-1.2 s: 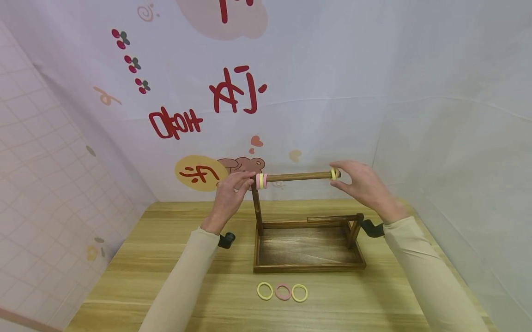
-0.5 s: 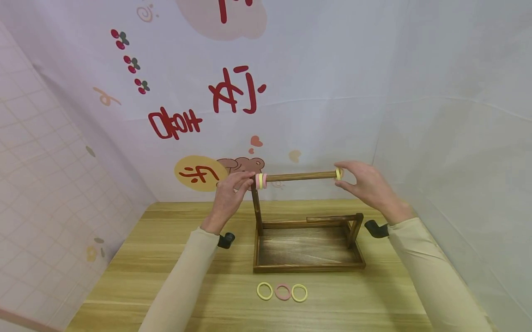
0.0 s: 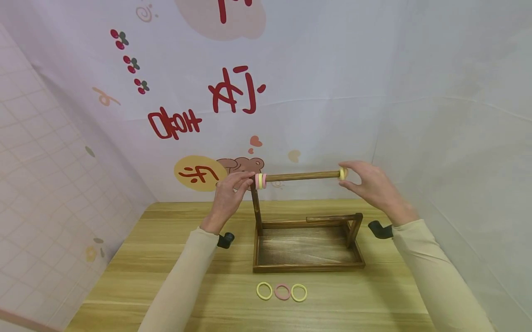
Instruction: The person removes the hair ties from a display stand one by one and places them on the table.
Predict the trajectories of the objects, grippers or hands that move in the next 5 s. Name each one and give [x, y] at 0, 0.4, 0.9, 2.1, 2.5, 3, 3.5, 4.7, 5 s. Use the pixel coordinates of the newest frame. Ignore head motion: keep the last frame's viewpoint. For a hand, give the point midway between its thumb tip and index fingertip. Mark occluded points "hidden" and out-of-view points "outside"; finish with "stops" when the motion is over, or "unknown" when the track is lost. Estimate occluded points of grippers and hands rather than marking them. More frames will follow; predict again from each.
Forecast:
yellow hair tie: [343, 174] [347, 177] [349, 193] [333, 242] [330, 257] [328, 280] [321, 288] stops
right hand: [342, 175] [347, 179] [350, 196] [331, 243] [330, 261] [327, 283] [320, 294] [314, 288] [311, 279]

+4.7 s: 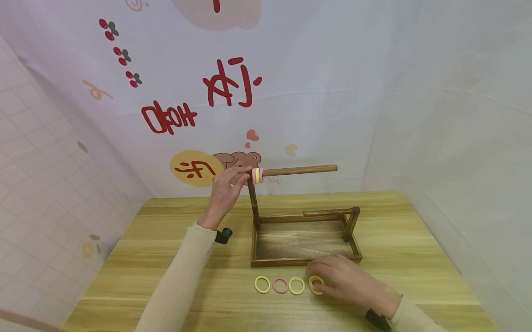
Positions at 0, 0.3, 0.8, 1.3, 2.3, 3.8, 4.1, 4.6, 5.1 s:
right hand: [311, 283] [309, 275] [302, 269] [291, 251] [271, 195] [259, 179] [259, 178] [260, 177] [264, 176]

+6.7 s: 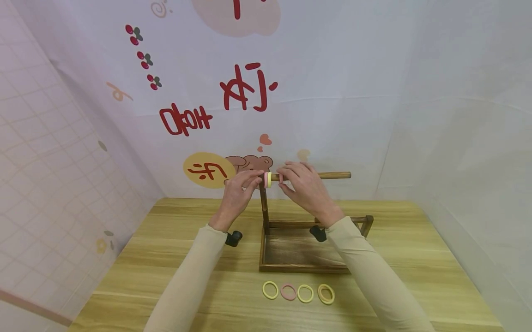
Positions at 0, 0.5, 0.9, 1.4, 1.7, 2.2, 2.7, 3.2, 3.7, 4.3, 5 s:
pink hair tie: [280, 178] [283, 179] [287, 178] [292, 177] [295, 177] [298, 177] [301, 177] [304, 177] [309, 177] [313, 177] [318, 176]
right hand: [280, 179] [282, 178] [286, 178] [292, 178] [294, 178] [298, 178] [302, 178] [305, 178] [309, 179] [313, 178] [318, 178]

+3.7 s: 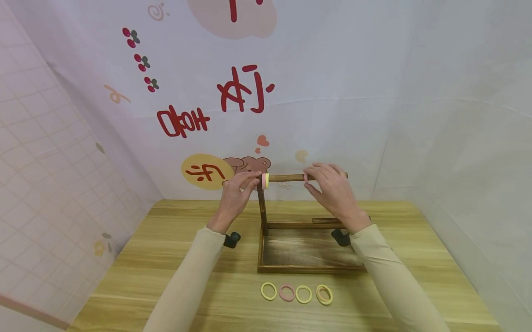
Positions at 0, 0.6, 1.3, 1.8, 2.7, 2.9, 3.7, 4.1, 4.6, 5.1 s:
pink hair tie: [306, 178] [310, 178] [315, 177] [319, 177] [325, 177] [326, 177] [332, 177] [335, 177] [337, 177] [340, 176]
right hand: [306, 180] [310, 179] [315, 179] [319, 178] [326, 178] [327, 178] [332, 179] [335, 178] [338, 178] [341, 178]

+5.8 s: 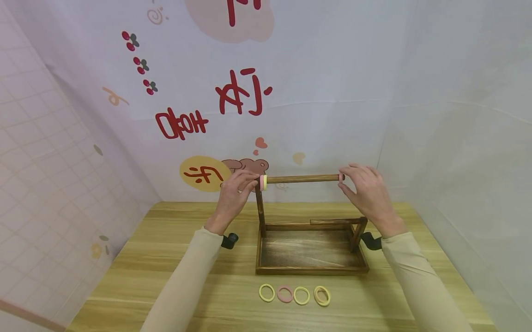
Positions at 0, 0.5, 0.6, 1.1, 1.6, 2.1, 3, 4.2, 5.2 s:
pink hair tie: [341, 177] [344, 177] [345, 177] [350, 180] [355, 190] [353, 206] [347, 246] [339, 281] [340, 293]
right hand: [342, 180] [345, 179] [347, 179] [353, 181] [355, 190] [353, 208] [344, 247] [338, 284] [336, 297]

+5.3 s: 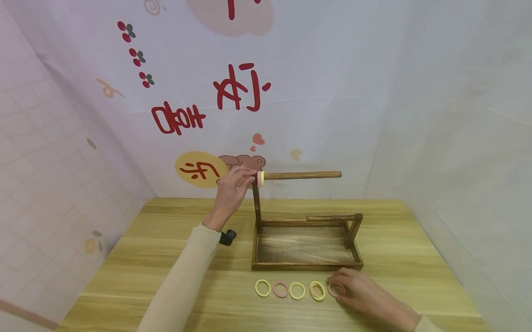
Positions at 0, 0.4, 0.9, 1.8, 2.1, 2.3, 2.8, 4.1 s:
right hand: [331, 293] [333, 293] [331, 274] [304, 234] [296, 222] [291, 212] [280, 198] [264, 184]

